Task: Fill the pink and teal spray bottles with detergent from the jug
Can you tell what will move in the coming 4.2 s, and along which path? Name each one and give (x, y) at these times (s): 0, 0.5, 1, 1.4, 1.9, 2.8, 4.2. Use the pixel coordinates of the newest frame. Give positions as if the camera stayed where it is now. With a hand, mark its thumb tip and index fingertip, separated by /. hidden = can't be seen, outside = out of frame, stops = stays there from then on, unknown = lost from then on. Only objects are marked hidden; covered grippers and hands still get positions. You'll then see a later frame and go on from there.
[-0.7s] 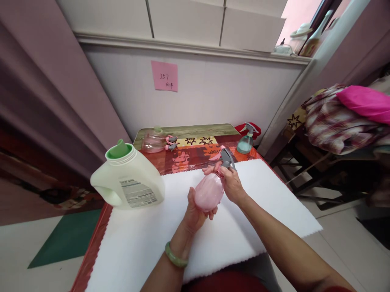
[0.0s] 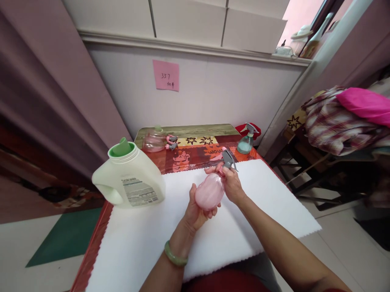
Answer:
pink spray bottle with grey trigger head: (211, 188) (210, 185) (208, 184) (210, 184) (205, 183) (208, 183) (211, 178)
left hand: (194, 183)/(219, 188) (215, 198)/(200, 182) unknown
right hand: (222, 166)/(218, 171) (223, 163)/(218, 167) (224, 163)/(218, 165) (223, 166)/(217, 167) (221, 163)/(212, 165) (221, 161)/(213, 165) (209, 184)/(219, 171)

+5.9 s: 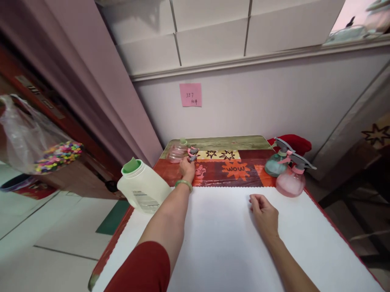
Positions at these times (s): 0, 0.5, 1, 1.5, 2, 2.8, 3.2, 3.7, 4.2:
translucent pink bottle body: (176, 157) (176, 156) (185, 164) (209, 200) (207, 230) outside (193, 254) outside (195, 223)
grey and pink spray head with tube: (193, 158) (194, 157) (206, 159) (232, 191) (246, 203) (222, 245) (245, 215) (244, 233) (295, 180)
right hand: (253, 197)/(251, 200) (249, 195)/(248, 200) (250, 196)/(249, 200) (222, 216)/(228, 200) (229, 202)/(228, 202) (203, 288)/(219, 277) (224, 205)/(221, 214) (226, 246)/(231, 261) (280, 189)/(290, 188)

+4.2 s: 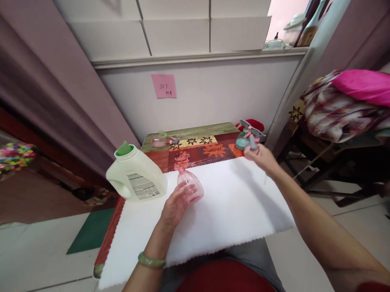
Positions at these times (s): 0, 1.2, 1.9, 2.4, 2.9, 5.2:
translucent pink bottle body: (190, 187) (201, 164) stops
grey and pink spray head with tube: (252, 142) (238, 166) stops
white detergent jug with green spout: (136, 175) (136, 175) (136, 175) (136, 175) (141, 179) (148, 171)
left hand: (185, 187)/(189, 184) (208, 168)/(197, 159) (182, 196)/(175, 189) (123, 194)/(112, 196) (118, 179)/(118, 178) (151, 189)/(136, 177)
right hand: (245, 150)/(251, 149) (242, 168)/(244, 161) (240, 168)/(249, 155) (179, 176)/(181, 169) (167, 191)/(174, 172) (182, 170)/(184, 161)

